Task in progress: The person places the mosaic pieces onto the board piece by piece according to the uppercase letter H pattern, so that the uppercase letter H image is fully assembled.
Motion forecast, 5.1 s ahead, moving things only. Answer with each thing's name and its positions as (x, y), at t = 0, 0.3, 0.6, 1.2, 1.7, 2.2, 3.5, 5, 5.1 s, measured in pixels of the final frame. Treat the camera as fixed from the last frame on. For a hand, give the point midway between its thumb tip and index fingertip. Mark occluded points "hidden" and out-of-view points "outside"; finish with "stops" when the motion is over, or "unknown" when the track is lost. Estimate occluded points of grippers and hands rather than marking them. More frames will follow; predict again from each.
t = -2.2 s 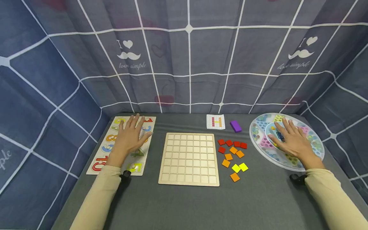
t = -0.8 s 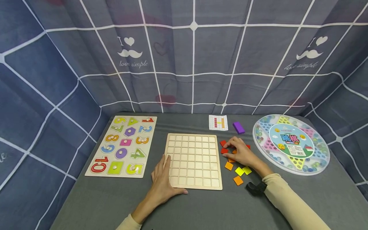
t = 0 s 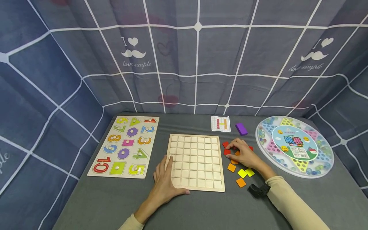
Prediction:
red square mosaic tile: (227, 152) (227, 152) (227, 152) (228, 152) (228, 152) (219, 149) (187, 144) stops
right hand: (226, 154) (226, 155) (226, 154) (226, 154) (226, 154) (217, 151) (185, 146) (187, 148) (189, 149)

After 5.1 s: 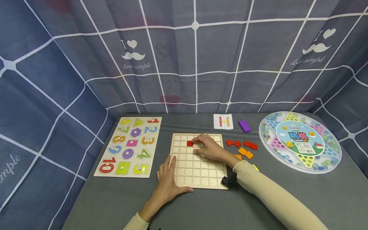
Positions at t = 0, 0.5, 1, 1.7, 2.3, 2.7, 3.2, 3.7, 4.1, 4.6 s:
right hand: (192, 147) (217, 144) (229, 143) (228, 142) (228, 143) (228, 144) (228, 145) (227, 145) (227, 144) (222, 145)

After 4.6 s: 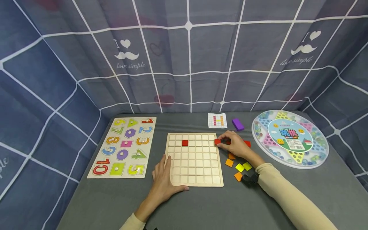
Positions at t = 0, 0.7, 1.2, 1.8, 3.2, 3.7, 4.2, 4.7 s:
red square mosaic tile: (217, 142) (185, 149) stops
right hand: (217, 143) (184, 151) (183, 150) (183, 151) (183, 151) (185, 152) (209, 148) (228, 143)

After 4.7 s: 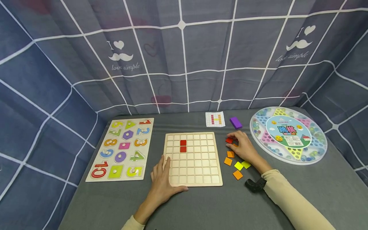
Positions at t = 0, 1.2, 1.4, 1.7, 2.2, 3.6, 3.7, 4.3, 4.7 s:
red square mosaic tile: (229, 141) (226, 143) (226, 143) (226, 143) (226, 143) (221, 143) (217, 143) (185, 156) (183, 155)
right hand: (226, 142) (224, 144) (224, 144) (224, 144) (224, 144) (219, 145) (215, 145) (183, 157) (181, 157)

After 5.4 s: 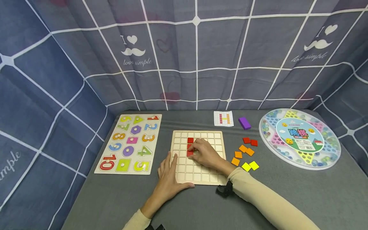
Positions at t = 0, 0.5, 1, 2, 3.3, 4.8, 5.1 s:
red square mosaic tile: (247, 141) (247, 141) (247, 141) hidden (239, 140) (233, 140) (233, 140)
right hand: (187, 156) (188, 154) (188, 153) (234, 145) (234, 142) stops

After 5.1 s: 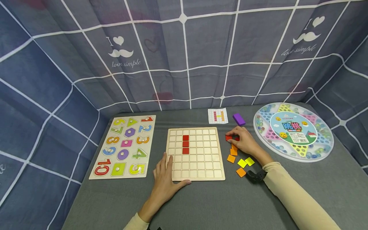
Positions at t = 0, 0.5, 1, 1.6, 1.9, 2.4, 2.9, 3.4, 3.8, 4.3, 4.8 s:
red square mosaic tile: (228, 138) (228, 138) (228, 138) (225, 137) (213, 139) (191, 152) (185, 157) stops
right hand: (227, 138) (227, 138) (227, 138) (222, 138) (210, 141) (187, 154) (182, 160) stops

